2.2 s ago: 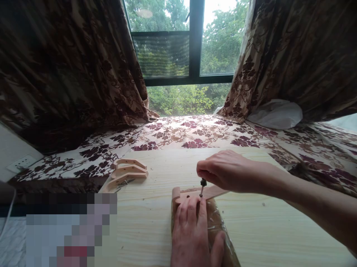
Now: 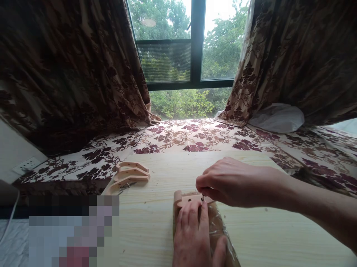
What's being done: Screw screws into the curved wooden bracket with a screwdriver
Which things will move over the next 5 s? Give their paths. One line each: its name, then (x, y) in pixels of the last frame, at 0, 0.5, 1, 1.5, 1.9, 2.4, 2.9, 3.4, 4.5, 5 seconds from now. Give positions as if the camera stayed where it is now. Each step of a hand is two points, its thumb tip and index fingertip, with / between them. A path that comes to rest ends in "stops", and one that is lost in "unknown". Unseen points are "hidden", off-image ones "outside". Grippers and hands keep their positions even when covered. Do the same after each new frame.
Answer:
right hand: (210, 188)/(213, 195) (210, 188)/(214, 194) (206, 183)/(211, 188) (203, 180)/(208, 184) (207, 185)/(212, 192) (209, 185)/(212, 191) (206, 185)/(208, 189) (203, 183)/(208, 187) (200, 181)/(206, 184) (199, 179)/(206, 181)

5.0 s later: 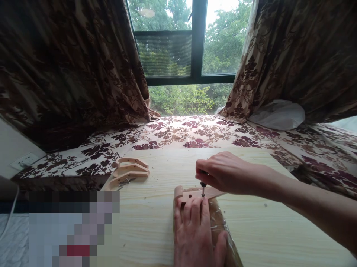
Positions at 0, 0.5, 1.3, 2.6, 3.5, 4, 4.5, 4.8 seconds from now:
right hand: (200, 175)/(207, 177) (201, 176)/(209, 181) (208, 179)/(211, 183) (203, 182)/(207, 184) (203, 181)/(211, 186) (205, 182)/(212, 188) (207, 185)/(213, 190) (205, 176)/(213, 182)

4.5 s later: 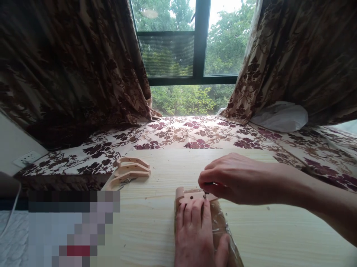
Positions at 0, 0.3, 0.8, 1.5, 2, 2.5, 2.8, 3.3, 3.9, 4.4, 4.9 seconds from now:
right hand: (210, 186)/(215, 192) (207, 177)/(216, 184) (204, 181)/(212, 187) (203, 177)/(212, 182) (208, 186)/(217, 193) (211, 185)/(217, 191) (206, 177)/(213, 183) (208, 183)/(215, 189) (205, 180)/(211, 185) (212, 186)/(219, 194) (211, 190)/(212, 192)

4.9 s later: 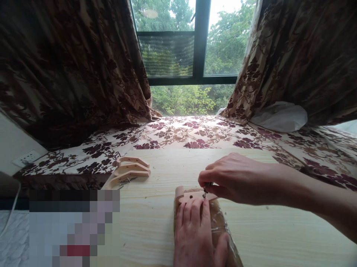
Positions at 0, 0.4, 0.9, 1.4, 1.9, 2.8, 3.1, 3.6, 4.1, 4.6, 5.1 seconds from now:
right hand: (210, 189)/(211, 191) (206, 182)/(211, 185) (202, 179)/(207, 181) (203, 179)/(212, 184) (203, 182)/(213, 188) (203, 178)/(213, 182) (209, 187)/(217, 194) (213, 181)/(218, 187) (210, 182)/(211, 186) (210, 181)/(217, 187) (210, 179)/(213, 185)

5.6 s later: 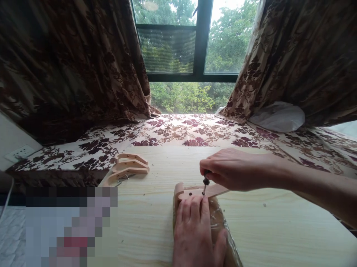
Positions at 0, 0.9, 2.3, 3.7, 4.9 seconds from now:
left hand: (223, 228)/(208, 198) (221, 230)/(208, 198) (214, 228)/(207, 198) (214, 229)/(206, 197) (217, 226)/(206, 197)
right hand: (210, 174)/(210, 179) (208, 177)/(210, 182) (210, 181)/(214, 188) (205, 177)/(211, 182) (213, 177)/(215, 184)

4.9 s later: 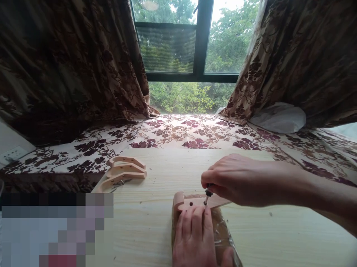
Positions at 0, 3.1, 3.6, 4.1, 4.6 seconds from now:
right hand: (217, 186)/(221, 194) (216, 195)/(221, 205) (216, 195)/(223, 200) (213, 193)/(221, 197) (206, 183)/(216, 190)

